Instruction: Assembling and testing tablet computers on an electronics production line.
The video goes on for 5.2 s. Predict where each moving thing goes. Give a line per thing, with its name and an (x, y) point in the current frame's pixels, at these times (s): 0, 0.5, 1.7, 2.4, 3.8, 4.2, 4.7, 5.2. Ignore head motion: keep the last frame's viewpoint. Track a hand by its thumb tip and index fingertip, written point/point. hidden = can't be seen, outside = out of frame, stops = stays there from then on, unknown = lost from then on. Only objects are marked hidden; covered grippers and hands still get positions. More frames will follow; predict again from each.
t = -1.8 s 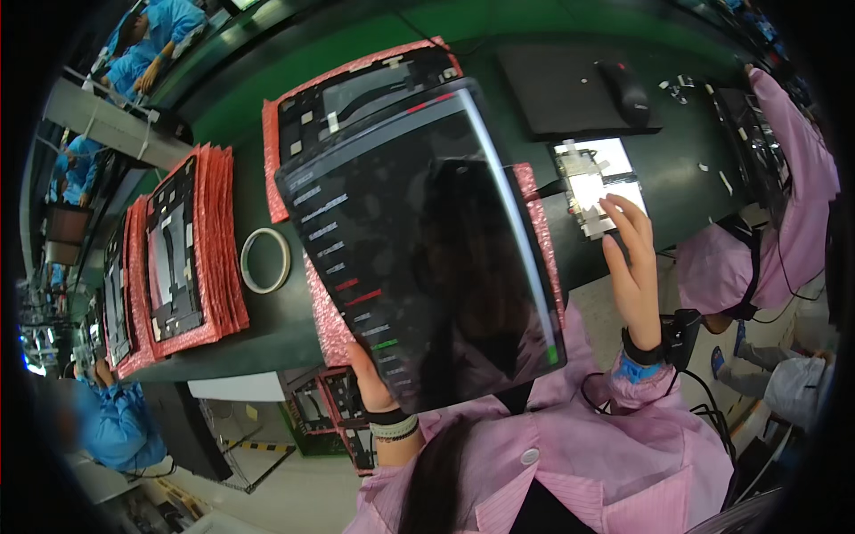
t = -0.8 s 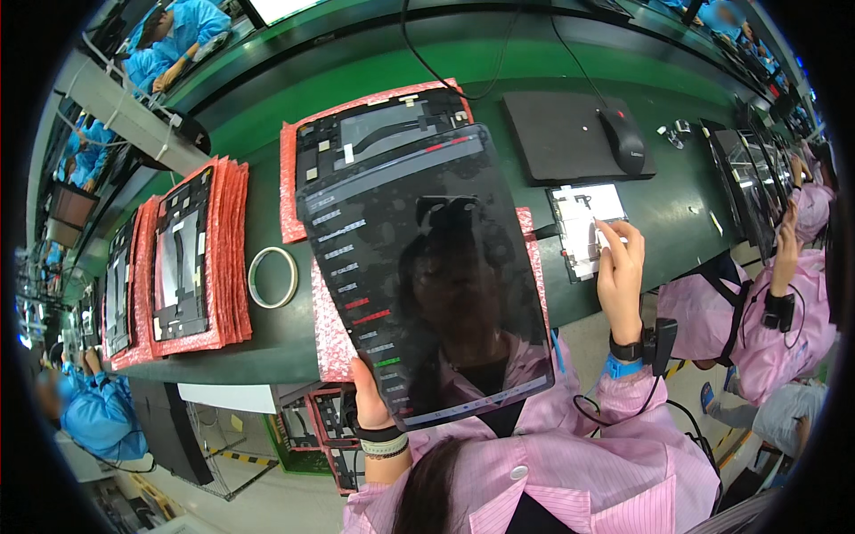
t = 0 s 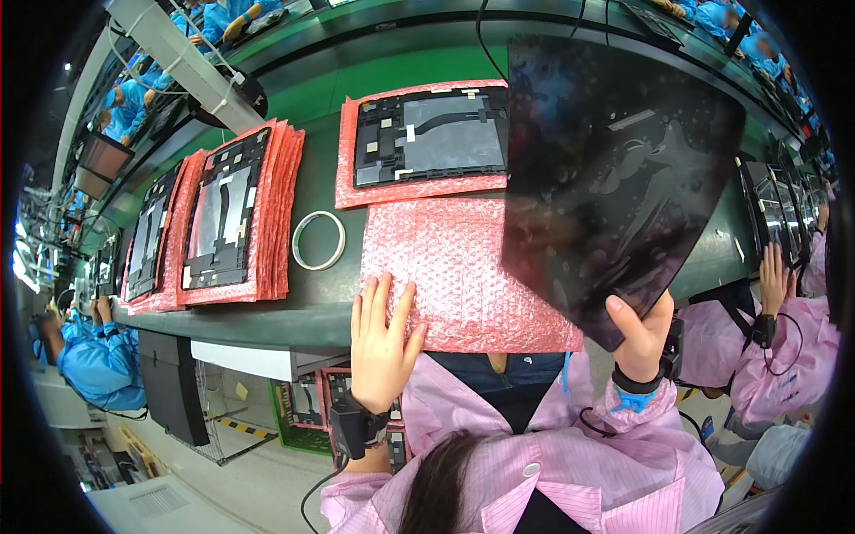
black tablet screen panel: (615, 180) (472, 259) (466, 275) (450, 267) stops
left hand: (417, 325)/(409, 287) (409, 335)/(396, 312) (396, 365)/(378, 311) (367, 347)/(366, 303) (390, 321)/(347, 278) (391, 318)/(352, 275) (378, 321)/(338, 280) (375, 317)/(336, 278)
right hand: (608, 306)/(616, 268) (535, 321)/(502, 282) (548, 352)/(535, 298) (539, 326)/(533, 297) (522, 267)/(512, 230) (528, 268)/(517, 236) (654, 255)/(647, 238) (640, 250)/(635, 230)

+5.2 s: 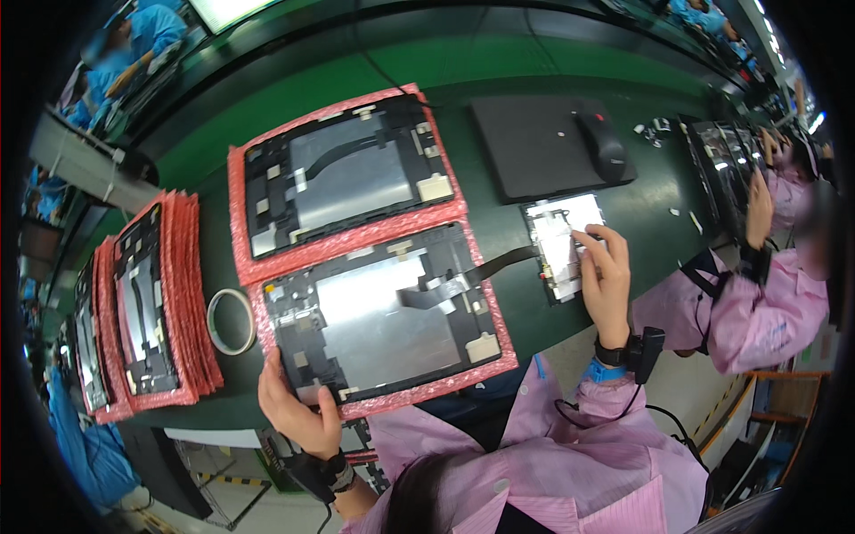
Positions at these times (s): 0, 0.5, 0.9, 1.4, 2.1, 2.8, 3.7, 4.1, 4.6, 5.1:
black tablet screen panel: (378, 315) (378, 315) (379, 316) (384, 306) (345, 225) (388, 305) (409, 329) stops
left hand: (314, 387)/(263, 360) (328, 386)/(272, 359) (324, 389)/(268, 359) (310, 393)/(302, 366) (203, 270)/(211, 246) (326, 398)/(317, 379) (457, 287)/(449, 289) (463, 288)/(450, 290) (460, 284)/(448, 283) (460, 289)/(445, 291)
right hand: (589, 255)/(581, 235) (594, 252)/(584, 234) (593, 251)/(582, 233) (590, 246)/(583, 228) (590, 241)/(580, 224) (587, 248)/(580, 228) (477, 292)/(483, 282) (472, 287)/(487, 277) (468, 278)/(483, 272) (478, 280)/(483, 265)

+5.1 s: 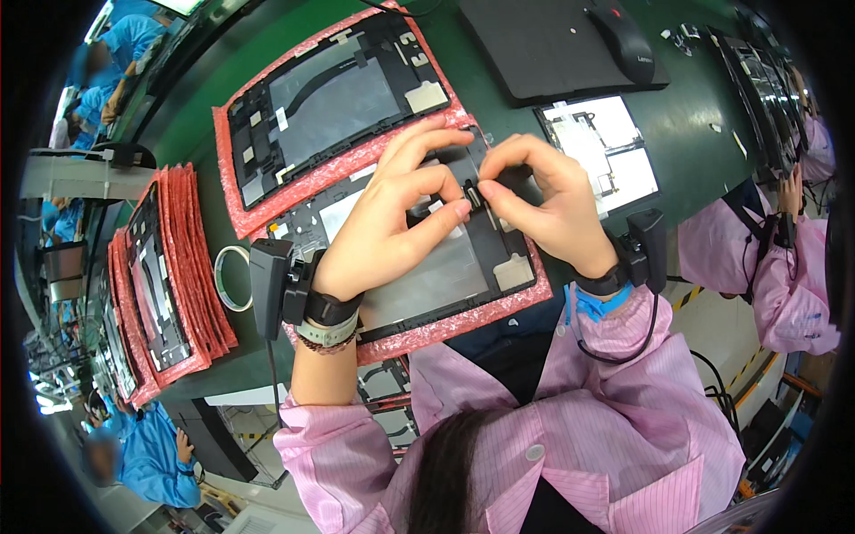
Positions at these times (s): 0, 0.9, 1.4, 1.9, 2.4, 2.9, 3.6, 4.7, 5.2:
left hand: (464, 210)/(447, 214) (321, 247)/(307, 222) (333, 259)/(317, 231) (338, 314)/(308, 287) (346, 313)/(332, 273) (355, 318)/(353, 273) (359, 291)/(344, 251) (352, 295)/(334, 258) unknown
right hand: (486, 198)/(489, 179) (480, 187)/(499, 181) (463, 223)/(441, 207) (412, 284)/(374, 256) (413, 312)/(359, 287) (411, 268)/(355, 245) (532, 345)/(516, 336) unknown

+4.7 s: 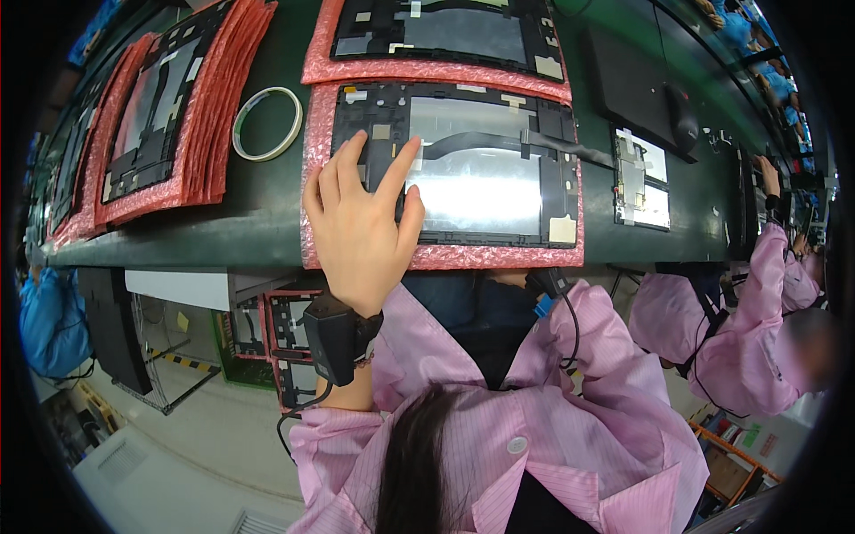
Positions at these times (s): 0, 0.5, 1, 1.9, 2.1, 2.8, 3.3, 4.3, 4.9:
black tablet screen panel: (457, 167) (457, 167) (457, 167) (457, 167) (457, 167) (457, 167) (462, 163) (409, 279) (346, 298)
pink bubble wrap sleeve: (461, 256) (461, 256) (461, 256) (461, 256) (461, 256) (461, 256) (469, 255) (319, 307) (218, 348)

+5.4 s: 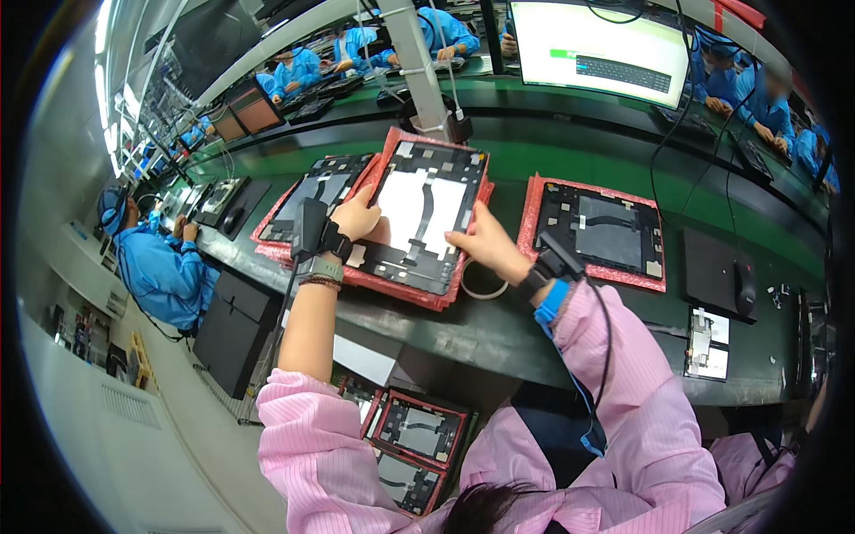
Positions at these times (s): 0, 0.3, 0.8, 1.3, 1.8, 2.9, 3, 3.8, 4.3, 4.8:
black tablet screen panel: (417, 216) (411, 217) (395, 218) stops
pink bubble wrap sleeve: (398, 290) (396, 284) (385, 275) stops
black tablet screen panel: (601, 231) (601, 231) (601, 231) (598, 234) (598, 231) (574, 364) (573, 364) (563, 362) stops
pink bubble wrap sleeve: (532, 214) (532, 214) (532, 214) (527, 207) (527, 199) (487, 337) (485, 336) (480, 349) stops
left hand: (375, 207)/(367, 185) (371, 210)/(366, 200) (524, 215)/(517, 205) (526, 221)/(512, 223) (521, 210)/(514, 214) (469, 371)/(465, 374) (469, 371)/(465, 374) (485, 401)/(484, 392) (490, 402)/(490, 390) (492, 402)/(492, 390)
right hand: (445, 235)/(459, 203) (429, 230)/(461, 212) (526, 295)/(522, 290) (652, 265)/(655, 254) (651, 262)/(650, 269) (633, 408)/(640, 406) (631, 407)/(639, 405) (598, 366)/(593, 351) (561, 354)/(545, 346) (562, 352)/(544, 345)

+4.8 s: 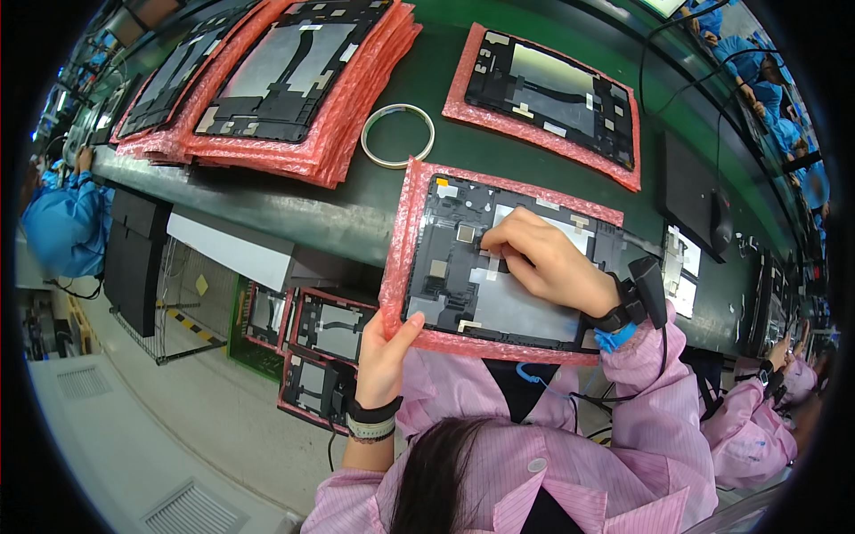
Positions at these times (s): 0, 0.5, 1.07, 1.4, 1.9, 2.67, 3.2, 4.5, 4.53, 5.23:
black tablet screen panel: (510, 264) (508, 264) (513, 266) (509, 265) (506, 265) (511, 265) (513, 265) (514, 278) (511, 282) (532, 244)
pink bubble wrap sleeve: (402, 243) (402, 242) (401, 242) (401, 242) (405, 242) (405, 244) (404, 242) (382, 245) (376, 245) (389, 210)
black test ribbon cable: (641, 244) (641, 244) (641, 244) (641, 244) hidden hidden hidden (615, 243) (617, 242) (649, 218)
left hand: (417, 316)/(416, 298) (416, 315)/(415, 304) (416, 316)/(414, 304) (420, 315)/(416, 297) (424, 317)/(421, 298) (421, 318)/(417, 298) (422, 318)/(417, 300) (454, 335)/(459, 307) (446, 337)/(450, 307) (455, 290)/(469, 271)
right hand: (513, 255)/(490, 243) (511, 256)/(491, 244) (503, 252)/(499, 240) (501, 258)/(499, 249) (514, 256)/(505, 242) (507, 266)/(513, 258) (518, 271)/(519, 260) (635, 261)/(630, 230) (634, 259)/(629, 228) (660, 240)/(659, 239)

